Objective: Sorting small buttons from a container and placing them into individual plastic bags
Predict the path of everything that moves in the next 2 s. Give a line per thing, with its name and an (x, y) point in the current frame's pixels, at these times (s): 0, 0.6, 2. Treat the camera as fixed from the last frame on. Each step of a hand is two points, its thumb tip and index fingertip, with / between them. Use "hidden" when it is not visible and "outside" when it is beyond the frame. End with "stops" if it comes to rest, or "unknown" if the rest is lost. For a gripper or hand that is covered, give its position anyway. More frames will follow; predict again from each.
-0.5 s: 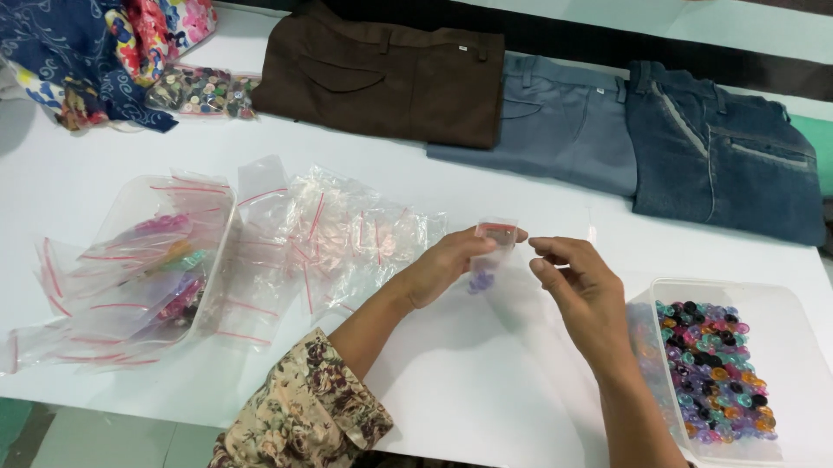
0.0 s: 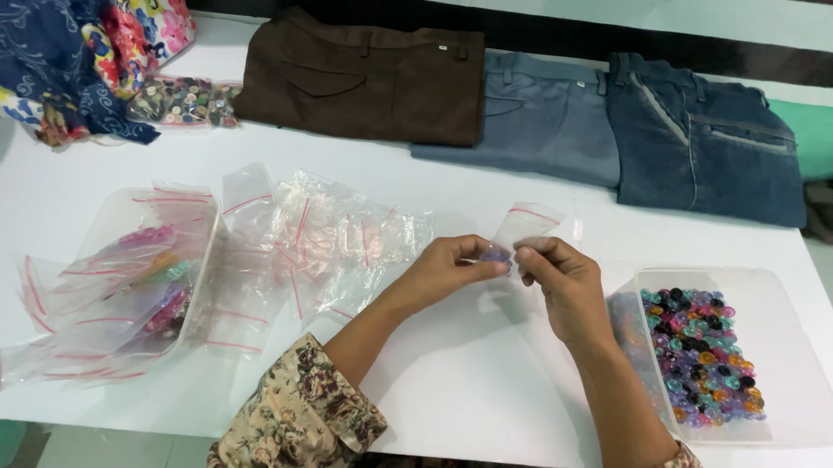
small zip bag with purple buttons: (515, 239) (527, 250) (513, 256)
left hand: (506, 272)/(509, 258) (505, 282)/(497, 271) (500, 266)/(497, 271)

